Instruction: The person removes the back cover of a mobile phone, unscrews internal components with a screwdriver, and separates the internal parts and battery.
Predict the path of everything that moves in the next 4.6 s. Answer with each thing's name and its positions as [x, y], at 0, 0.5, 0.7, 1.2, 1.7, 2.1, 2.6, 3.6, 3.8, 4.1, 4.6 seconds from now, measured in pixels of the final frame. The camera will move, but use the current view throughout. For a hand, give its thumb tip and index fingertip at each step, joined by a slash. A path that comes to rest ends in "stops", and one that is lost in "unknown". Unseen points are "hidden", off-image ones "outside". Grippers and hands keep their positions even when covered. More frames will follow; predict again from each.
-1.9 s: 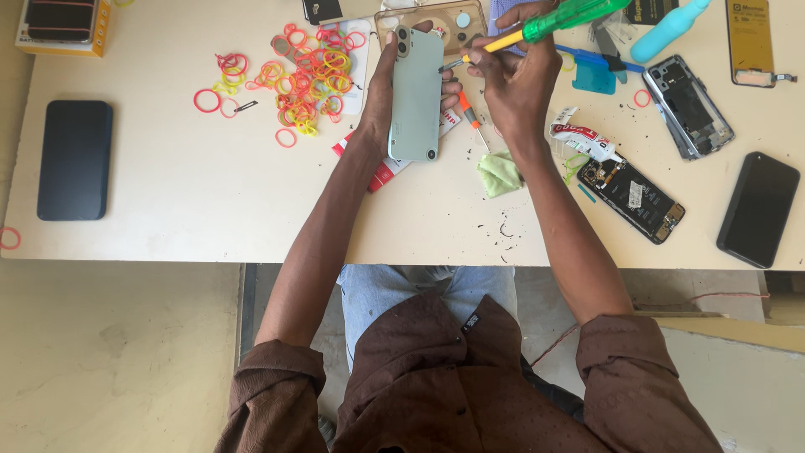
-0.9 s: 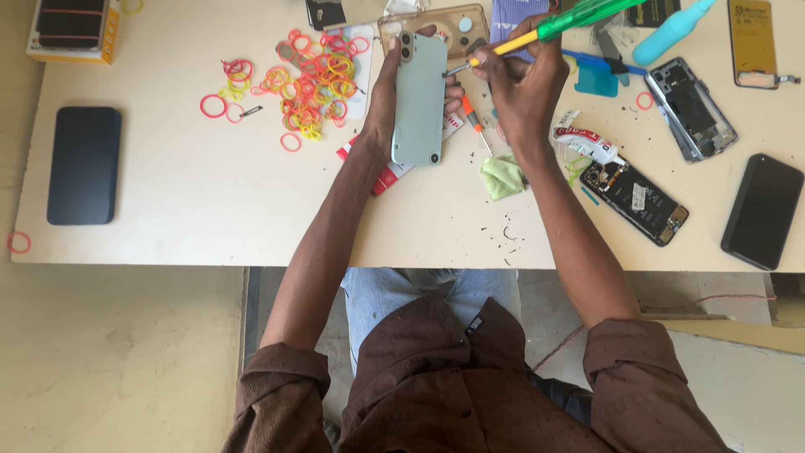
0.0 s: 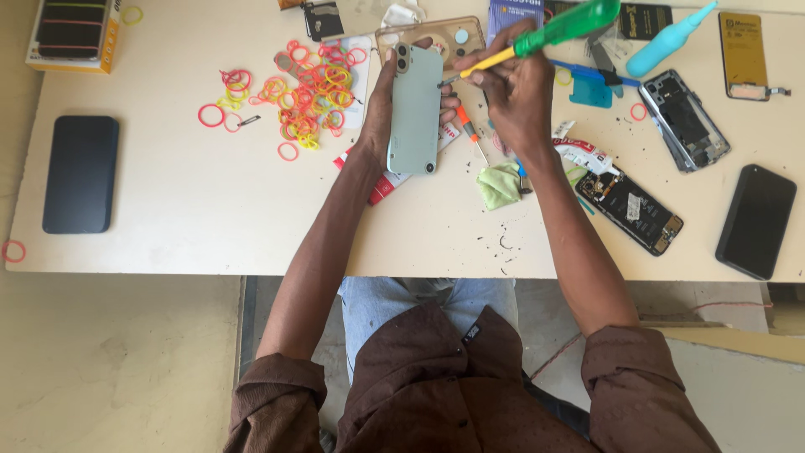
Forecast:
green and yellow screwdriver: [526, 45] [528, 48] [525, 48] [535, 48] [529, 42] [535, 44] [527, 45] [517, 42] [522, 47] [527, 52] [483, 61]
left hand: [387, 50]/[429, 42] [386, 52]/[428, 43] [386, 52]/[428, 43] [385, 52]/[427, 41] [388, 53]/[430, 44] [387, 52]/[429, 44] [385, 54]/[423, 43] [384, 53]/[426, 43] [384, 55]/[423, 43] [383, 54]/[423, 43] [386, 53]/[439, 60]
right hand: [478, 68]/[495, 51] [463, 60]/[492, 57] [464, 59]/[493, 56] [475, 57]/[501, 52] [477, 68]/[502, 34] [468, 57]/[495, 44] [472, 58]/[497, 44] [483, 64]/[516, 13] [478, 58]/[506, 36] [477, 60]/[510, 37] [470, 69]/[473, 62]

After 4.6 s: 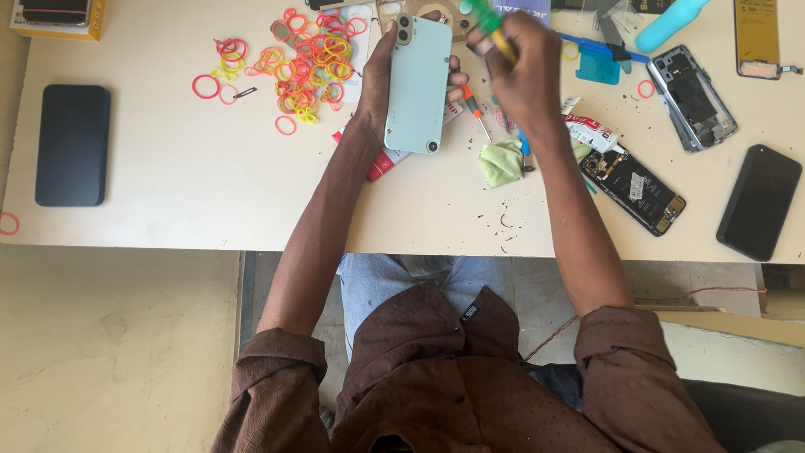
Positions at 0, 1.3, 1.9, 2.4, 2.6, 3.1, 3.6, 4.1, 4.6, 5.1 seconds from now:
light blue smartphone: [418, 84] [417, 86] [411, 82] [359, 60] [354, 61] [350, 63] [398, 76] [382, 56] [418, 28] [431, 114]
green and yellow screwdriver: [493, 30] [460, 46] [482, 53] [454, 66] [451, 68] [443, 71] [490, 55] [515, 77] [510, 48] [505, 55]
small orange screwdriver: [473, 107] [473, 107] [473, 107] [468, 85] [463, 86] [468, 91] stops
left hand: [390, 21]/[446, 30] [393, 25]/[446, 41] [372, 18]/[437, 35] [283, 29]/[366, 5] [272, 32]/[361, 7] [268, 34]/[353, 7] [350, 5]/[425, 25] [325, 24]/outside [375, 31]/outside [437, 49]/[485, 78]
right hand: [479, 38]/[483, 31] [462, 67]/[473, 63] [479, 73]/[486, 67] [437, 88]/[441, 74] [425, 101]/[434, 84] [424, 104]/[432, 91] [480, 73]/[501, 55] [498, 106]/[517, 69] [483, 51]/[485, 58] [478, 76]/[495, 76]

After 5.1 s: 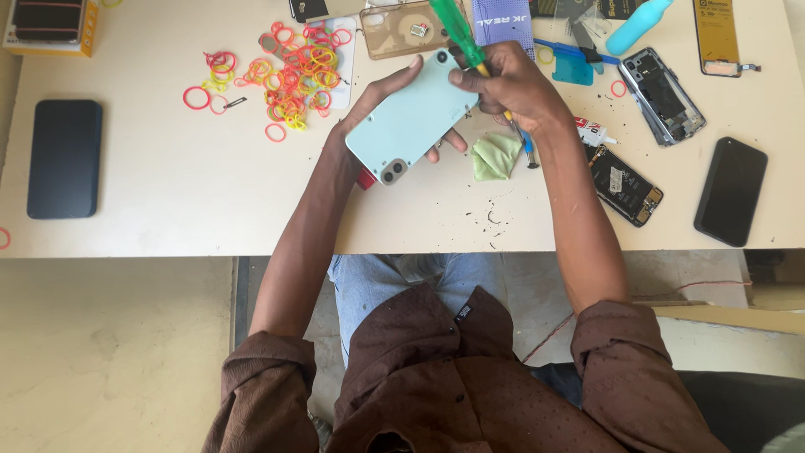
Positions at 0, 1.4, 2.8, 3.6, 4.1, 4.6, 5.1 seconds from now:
green and yellow screwdriver: [478, 60] [561, 41] [532, 45] [537, 43] [535, 41] [524, 45] [534, 33]
left hand: [413, 56]/[461, 83] [372, 38]/[426, 32] [393, 46]/[439, 51] [383, 43]/[429, 43] [390, 44]/[440, 49] stops
right hand: [453, 81]/[470, 80] [497, 43]/[526, 36] [472, 50]/[490, 47] [474, 49]/[495, 46] [471, 49]/[495, 43] [463, 50]/[482, 47] [475, 50]/[485, 45]

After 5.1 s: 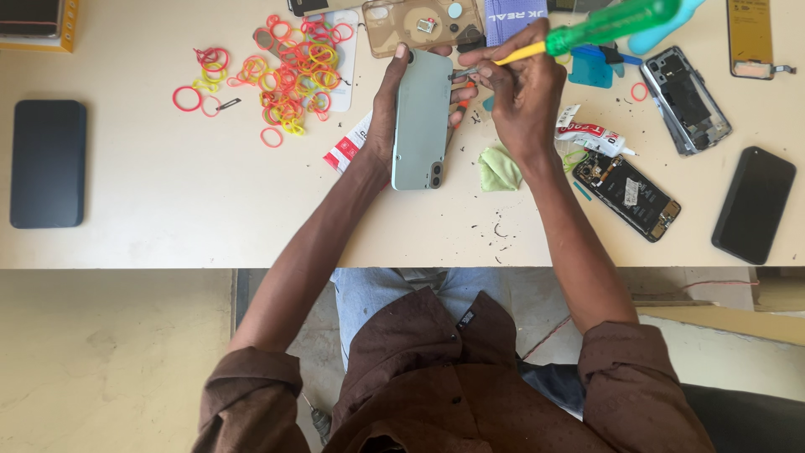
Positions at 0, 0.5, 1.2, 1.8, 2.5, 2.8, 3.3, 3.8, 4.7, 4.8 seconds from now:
green and yellow screwdriver: [557, 43] [574, 52] [557, 59] [564, 60] [551, 53] [559, 64] [573, 49] [580, 51] [551, 52] [556, 49]
right hand: [489, 57]/[501, 53] [494, 59]/[521, 54] [481, 62]/[506, 57] [489, 65]/[508, 62] [475, 63]/[496, 62] [485, 70]/[501, 66] [482, 65]/[508, 59] [484, 63]/[515, 62] [465, 64]/[484, 73] [468, 62]/[485, 69]

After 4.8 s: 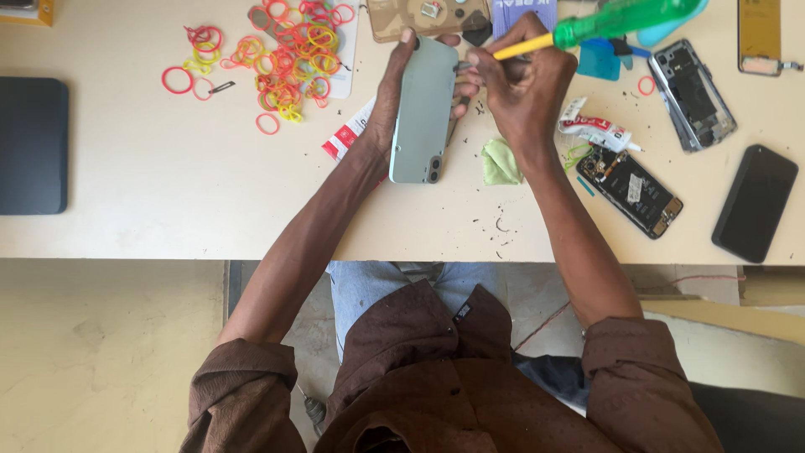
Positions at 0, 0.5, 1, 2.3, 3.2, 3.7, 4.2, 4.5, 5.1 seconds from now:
light blue smartphone: [423, 109] [423, 109] [422, 108] [421, 111] [421, 108] [417, 102] [394, 82] [376, 67] [365, 66]
green and yellow screwdriver: [566, 34] [593, 36] [595, 54] [557, 65] [613, 42] [633, 35] [568, 34] [542, 26] [511, 41]
left hand: [403, 31]/[458, 44] [407, 27]/[464, 39] [399, 30]/[459, 33] [410, 29]/[463, 48] [401, 26]/[457, 35] [384, 28]/[447, 23] [355, 5]/[413, 0] outside outside
right hand: [474, 46]/[491, 54] [493, 54]/[514, 47] [488, 56]/[515, 50] [486, 65]/[488, 65] [521, 40]/[543, 39] [592, 24]/[613, 19] [563, 33]/[575, 23] [558, 35]/[571, 25] [532, 48]/[541, 34]

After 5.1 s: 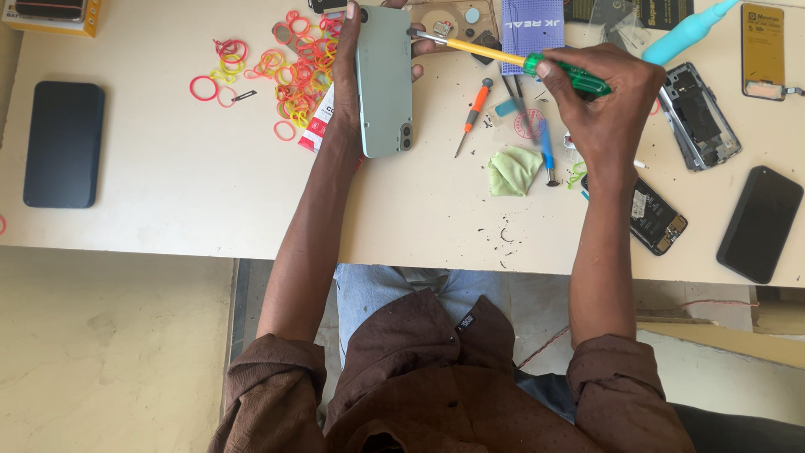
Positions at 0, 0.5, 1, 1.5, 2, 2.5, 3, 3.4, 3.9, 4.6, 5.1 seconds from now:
light blue smartphone: [384, 82] [387, 82] [401, 76] [404, 77] [404, 80] [407, 94] stops
green and yellow screwdriver: [522, 62] [531, 59] [553, 69] [555, 69] [550, 70] [559, 51] [557, 39] [552, 35] [551, 38] [544, 26] [545, 40]
red and white flat box: [322, 121] [323, 113] [331, 107] [337, 104] stops
left hand: [346, 12]/[402, 2] [355, 9]/[406, 4] [383, 23]/outside [390, 17]/outside [382, 9]/outside [376, 5]/[440, 16] [380, 3]/[442, 24] [384, 5]/[440, 29] [380, 13]/[438, 31] stops
right hand: [541, 69]/[550, 56] [557, 59]/[560, 53] [574, 64]/[581, 61] [576, 63]/[587, 65] [558, 96]/[576, 63] [584, 52]/[607, 26] [583, 48]/[619, 39] [588, 34]/[595, 19] [583, 22]/outside [581, 27]/outside [585, 29]/outside

